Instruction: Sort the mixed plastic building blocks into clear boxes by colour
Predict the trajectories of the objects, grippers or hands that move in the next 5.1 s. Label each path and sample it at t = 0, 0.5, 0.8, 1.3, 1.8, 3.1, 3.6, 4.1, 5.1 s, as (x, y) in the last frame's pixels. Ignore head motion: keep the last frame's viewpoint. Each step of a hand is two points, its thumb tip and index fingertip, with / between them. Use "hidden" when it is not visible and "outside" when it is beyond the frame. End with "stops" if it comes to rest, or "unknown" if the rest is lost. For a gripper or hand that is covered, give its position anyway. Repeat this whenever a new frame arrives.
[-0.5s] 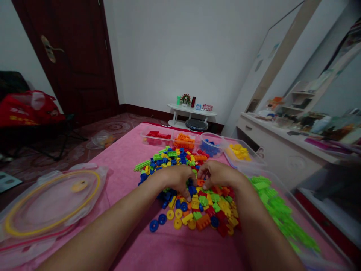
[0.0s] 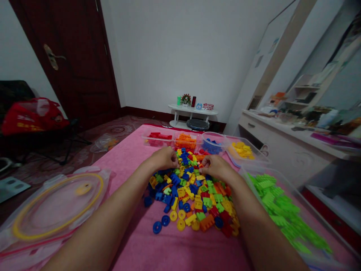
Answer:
left hand: (176, 166)/(176, 167) (191, 171)/(194, 158) (192, 162)/(190, 160) (190, 171)/(196, 165) (182, 170)/(187, 170) (176, 144)/(179, 149) (184, 148)/(185, 152) (199, 174)/(200, 175) (213, 209)/(213, 210)
right hand: (202, 170)/(204, 167) (204, 167)/(203, 163) (197, 171)/(194, 161) (201, 169)/(195, 168) (198, 175)/(195, 171) (189, 166)/(185, 163) (213, 195)/(208, 190) (205, 157)/(202, 154) (207, 159)/(204, 157)

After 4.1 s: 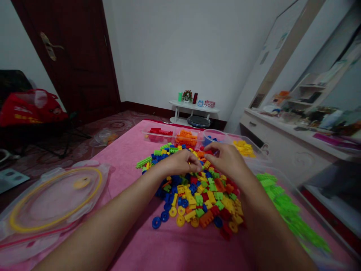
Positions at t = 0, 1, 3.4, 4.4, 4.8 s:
left hand: (200, 171)/(201, 172) (213, 206)/(213, 208) (230, 207)/(229, 199) (210, 215)/(210, 205) (197, 187)/(199, 187)
right hand: (207, 155)/(204, 151) (209, 156)/(205, 154) (237, 130)/(235, 129) (216, 174)/(213, 163) (217, 174)/(214, 172)

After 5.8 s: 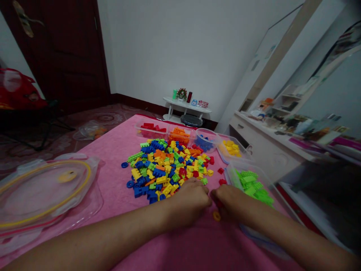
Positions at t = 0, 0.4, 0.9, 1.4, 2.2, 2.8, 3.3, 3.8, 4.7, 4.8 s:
handful of red blocks: hidden (178, 157) (174, 150) hidden hidden hidden hidden hidden hidden hidden
handful of yellow blocks: hidden hidden hidden hidden hidden hidden hidden (200, 146) (171, 168) (171, 169)
left hand: (204, 204)/(204, 205) (181, 146)/(185, 149) (179, 141)/(180, 143) unknown
right hand: (220, 203)/(216, 202) (195, 153)/(191, 151) (198, 134)/(198, 132) (217, 132)/(216, 132) (213, 176)/(209, 173) (200, 187)/(195, 179) (197, 185)/(194, 179) (202, 142)/(200, 143) (168, 175)/(167, 163) (172, 174)/(169, 165)

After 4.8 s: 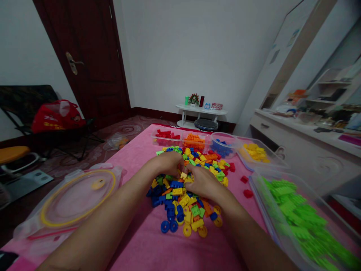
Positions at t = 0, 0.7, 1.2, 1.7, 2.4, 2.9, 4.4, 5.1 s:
handful of yellow blocks: (188, 178) (198, 167) (228, 153) (259, 152) hidden hidden hidden hidden
handful of yellow blocks: hidden hidden hidden hidden hidden (210, 181) (207, 163) (204, 174)
left hand: (176, 177)/(182, 174) (192, 159)/(198, 154) (194, 153)/(198, 151) (197, 157)/(199, 156) (179, 185)/(184, 185) (178, 196)/(184, 187) (164, 165)/(171, 167) (158, 177)/(162, 181)
right hand: (188, 183)/(185, 174) (198, 158)/(194, 157) (231, 138)/(225, 145) (270, 122)/(255, 132) (192, 231)/(181, 208) (212, 186)/(212, 180) (206, 159)/(202, 158) (195, 160)/(196, 164)

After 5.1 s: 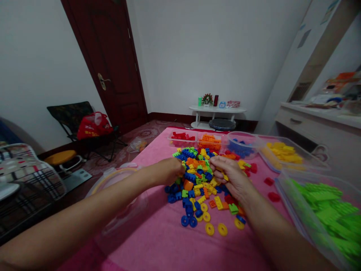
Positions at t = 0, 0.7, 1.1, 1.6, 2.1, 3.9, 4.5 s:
handful of yellow blocks: (221, 173) (207, 180) (217, 169) (217, 170) (213, 173) hidden hidden
left hand: (176, 175)/(179, 180) (201, 169)/(209, 167) (166, 185)/(169, 182) (163, 172)/(165, 171) (168, 167)/(171, 167) (212, 150)/(211, 154) (194, 154)/(194, 154)
right hand: (210, 159)/(212, 164) (207, 158)/(198, 167) (216, 156)/(211, 162) (217, 154)/(210, 161) (213, 158)/(207, 165) unknown

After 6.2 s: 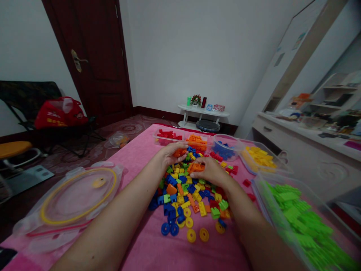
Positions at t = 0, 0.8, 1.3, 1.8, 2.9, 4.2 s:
handful of orange blocks: (180, 153) (204, 165) (197, 150) (193, 139) hidden hidden
left hand: (191, 149)/(190, 145) (212, 141)/(219, 144) (171, 115)/(186, 125) (163, 113)/(178, 122) (174, 121)/(181, 125) (195, 161)/(193, 161)
right hand: (191, 174)/(196, 171) (206, 154)/(203, 151) unknown

